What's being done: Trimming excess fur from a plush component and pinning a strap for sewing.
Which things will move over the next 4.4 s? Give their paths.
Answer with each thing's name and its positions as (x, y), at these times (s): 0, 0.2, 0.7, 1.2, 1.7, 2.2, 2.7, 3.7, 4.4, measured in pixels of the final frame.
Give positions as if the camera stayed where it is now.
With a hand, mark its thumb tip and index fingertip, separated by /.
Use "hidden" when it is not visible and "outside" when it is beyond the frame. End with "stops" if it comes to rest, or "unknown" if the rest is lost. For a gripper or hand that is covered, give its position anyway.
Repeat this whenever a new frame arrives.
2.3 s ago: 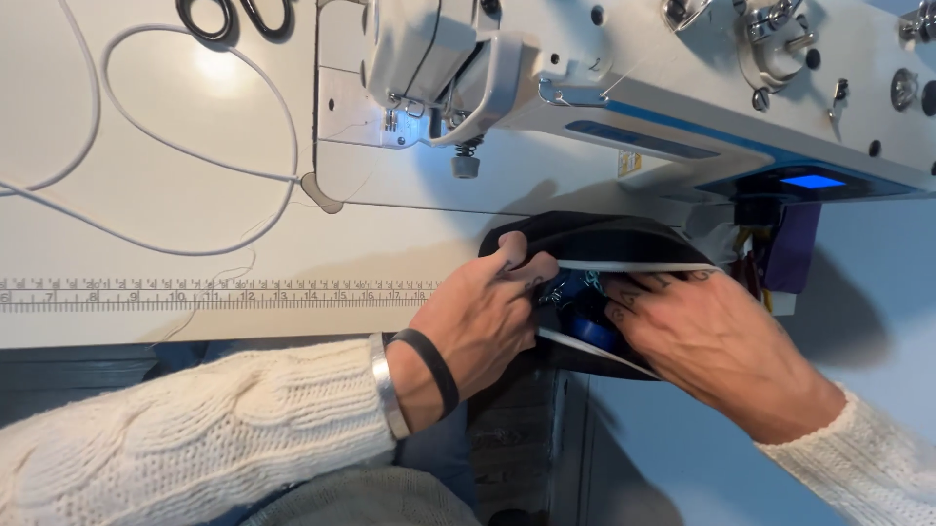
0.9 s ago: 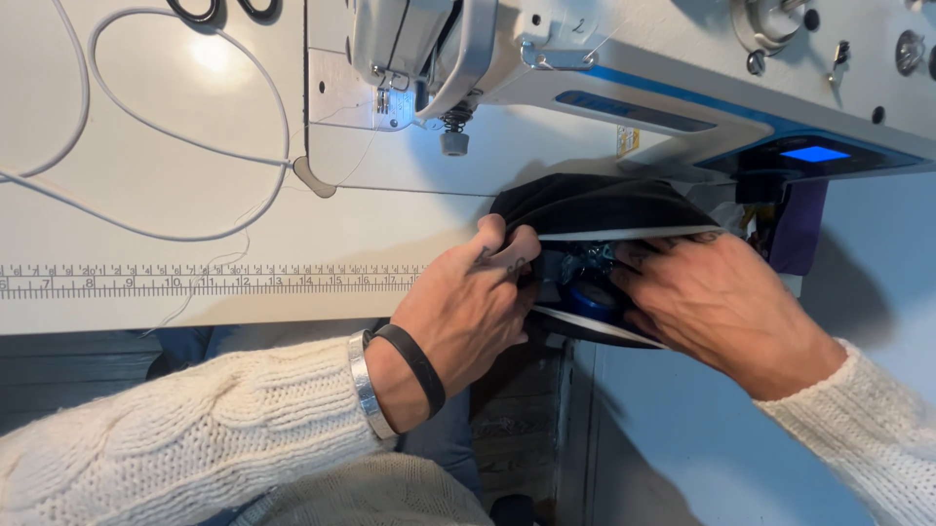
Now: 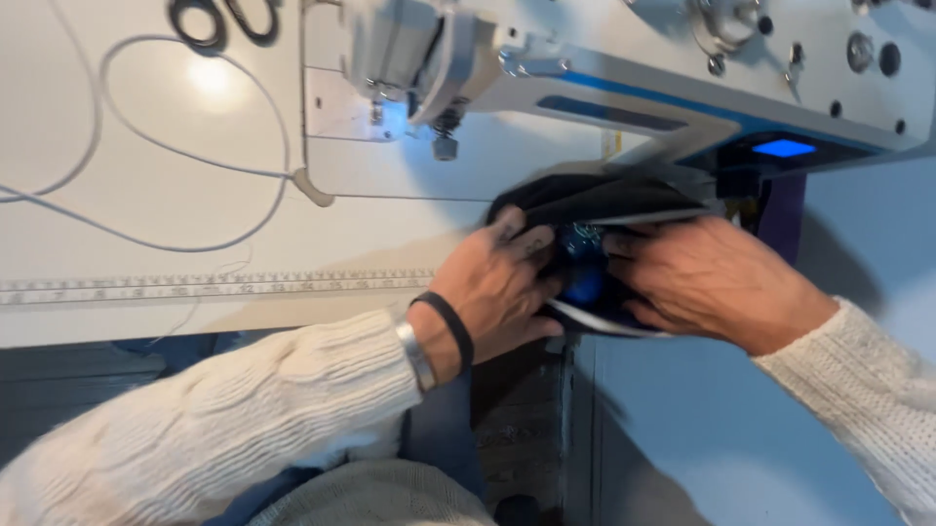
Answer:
black zippered pouch: (600, 251) (607, 257) (607, 243) (596, 256) (569, 244) (557, 251) (554, 252) (562, 258) (569, 253)
blue tape roll: (582, 282) (585, 258) (581, 242) (565, 258) (527, 249) (503, 287) (496, 293) (501, 293) (512, 278)
left hand: (559, 326)/(534, 281) (544, 333)/(516, 288) (569, 315)/(560, 249) (527, 296)/(510, 275) (497, 298)/(504, 263) (449, 318)/(472, 299) (451, 321)/(468, 304) (462, 319)/(475, 303) (487, 310)/(497, 293)
right hand: (635, 297)/(635, 266) (643, 306)/(650, 278) (632, 297)/(645, 262) (632, 312)/(657, 297) (610, 304)/(630, 280) (589, 307)/(611, 277) (586, 308)/(616, 292) (606, 313)/(643, 297) (620, 301)/(655, 275)

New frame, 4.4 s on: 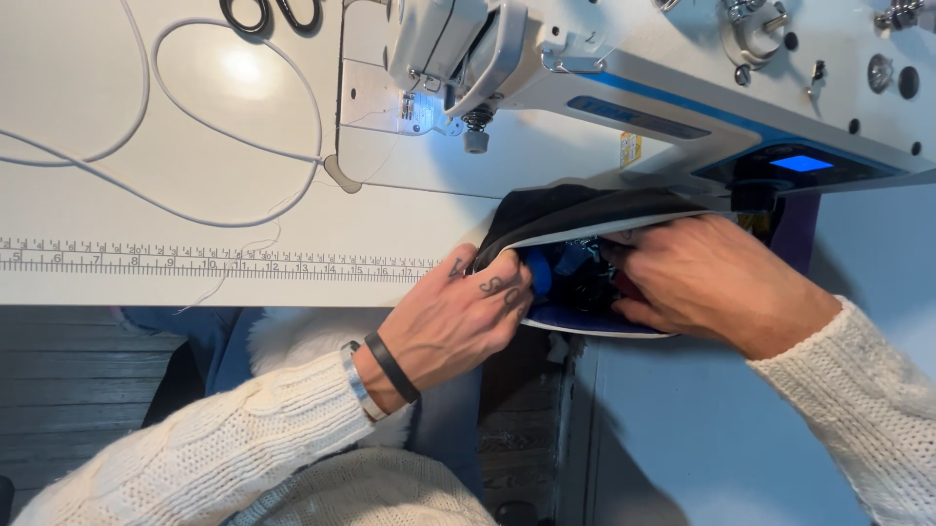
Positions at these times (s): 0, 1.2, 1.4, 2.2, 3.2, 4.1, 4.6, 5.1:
black zippered pouch: (585, 256) (567, 245) (496, 244) (439, 228) (429, 242) (432, 267) (430, 268) (420, 262)
left hand: (507, 307)/(517, 291) (540, 279)/(542, 267) (491, 282)/(488, 279) (435, 272)/(426, 270) (382, 303)/(371, 299) (408, 305)/(404, 292) (416, 288)/(412, 287) (412, 286)/(407, 286)
right hand: (632, 304)/(666, 281) (692, 283)/(712, 295) (592, 320)/(571, 296) (536, 263)/(497, 239) (532, 279)/(519, 275) (571, 338)/(527, 303) (524, 355)/(500, 338) (522, 322)/(478, 295)

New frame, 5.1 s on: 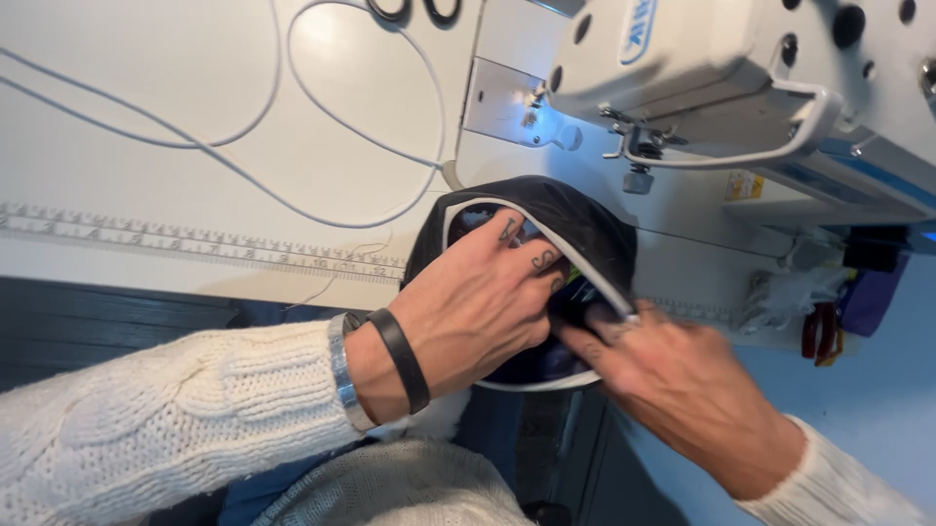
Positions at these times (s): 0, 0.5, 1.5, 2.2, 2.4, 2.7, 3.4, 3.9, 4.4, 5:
black zippered pouch: (526, 278) (524, 272) (528, 269) (525, 277) (524, 279) (518, 276) (534, 269) (535, 263) stops
left hand: (528, 307)/(516, 303) (519, 296)/(514, 291) (507, 308)/(491, 305) (514, 321)/(502, 311) (512, 319)/(512, 303) (527, 299)/(534, 278) (550, 289)/(537, 283) (560, 287)/(557, 269) (535, 292)/(514, 296) (530, 276)/(506, 277)
right hand: (619, 351)/(575, 316) (626, 352)/(601, 320) (636, 374)/(592, 318) (624, 368)/(608, 344) (628, 374)/(603, 346) (631, 367)/(628, 338) (639, 346)/(623, 324) (648, 356)/(617, 311) (634, 331)/(641, 334) (640, 351)/(625, 317)

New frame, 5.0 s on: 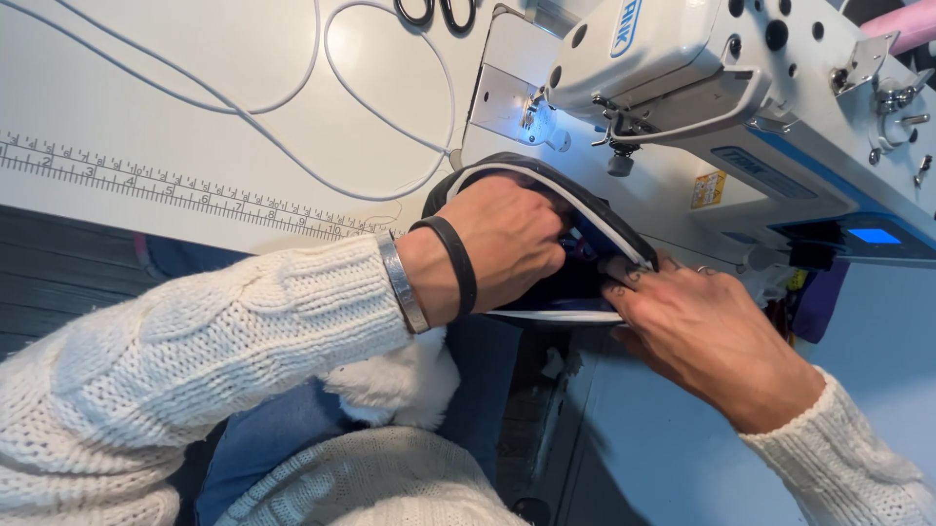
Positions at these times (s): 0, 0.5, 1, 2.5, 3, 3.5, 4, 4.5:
black zippered pouch: (544, 237) (687, 283) (747, 258) (747, 258) (747, 258) (747, 258) (747, 258) hidden
purple pouch: (816, 300) (816, 300) (816, 300) (841, 219) (853, 250) (858, 376) (169, 460) (82, 484)
white furry plush piece: (395, 383) (395, 383) (395, 383) hidden outside stops
left hand: (539, 255)/(515, 258) (558, 258)/(562, 258) (474, 366)/(497, 359) unknown
right hand: (635, 328)/(621, 297) (721, 321)/(705, 289) (613, 381)/(633, 375) (806, 237)/(856, 233) (918, 286)/(907, 276) outside (192, 455)/(175, 411) (74, 477)/(98, 446)

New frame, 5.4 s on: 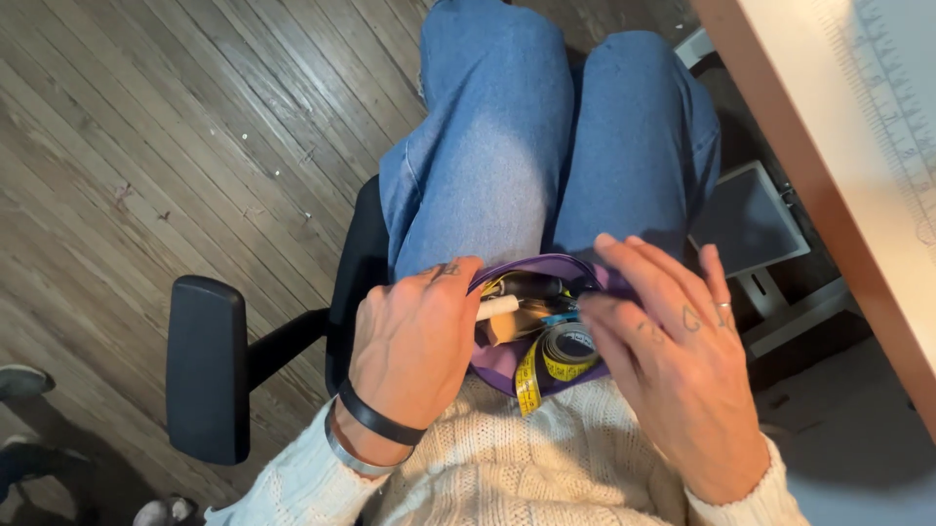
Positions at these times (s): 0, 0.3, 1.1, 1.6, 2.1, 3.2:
purple pouch: (538, 324) (512, 321) (519, 313) (525, 321) (534, 368) (642, 379)
left hand: (469, 296)/(473, 273) (472, 295)/(471, 282) (456, 313)/(460, 271) (466, 321)/(470, 289) (508, 391)/(532, 361) (572, 356)/(567, 351)
right hand: (586, 329)/(589, 317) (519, 326)/(516, 306) (572, 287)/(578, 273) (523, 294)/(513, 255) (540, 377)/(560, 370) (685, 411)/(677, 401)

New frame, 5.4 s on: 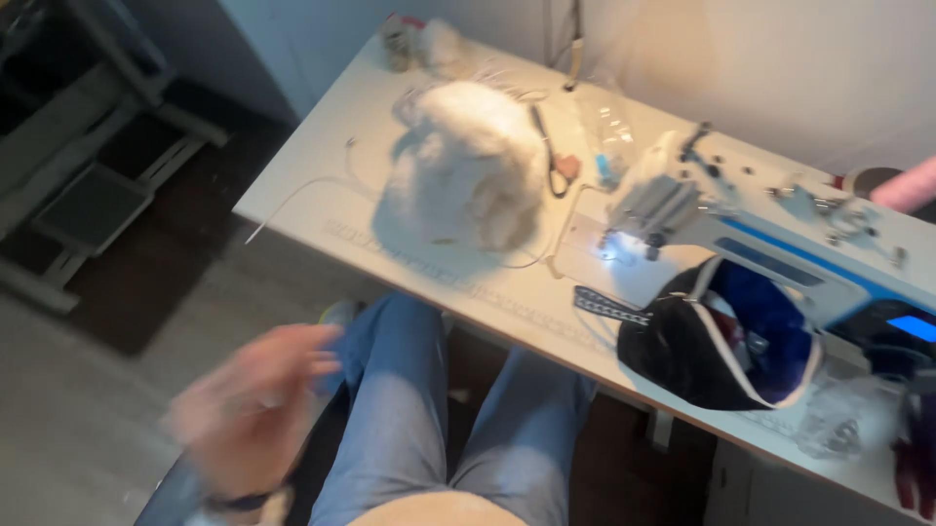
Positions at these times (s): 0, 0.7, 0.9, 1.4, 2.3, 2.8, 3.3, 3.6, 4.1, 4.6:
small metal cord stopper: hidden (385, 265) (364, 245) (291, 226) (337, 163) (326, 148) (327, 149) (326, 151) (326, 149) (330, 157)
left hand: (329, 363)/(328, 349) (365, 268)/(364, 283) (338, 239)/(334, 264) (267, 211)/(267, 212) (344, 170)/(339, 156) (328, 161)/(325, 142) (328, 162)/(325, 143) (325, 163)/(325, 142) (329, 157)/(326, 146) (330, 171)/(329, 151)
right hand: (904, 453)/(862, 440) (356, 277)/(359, 256) (338, 256)/(345, 238) (278, 252)/(291, 241) (346, 201)/(354, 202) (335, 189)/(343, 191) (332, 187)/(339, 190) (330, 182)/(337, 187) (336, 196)/(346, 204) (331, 185)/(340, 189)

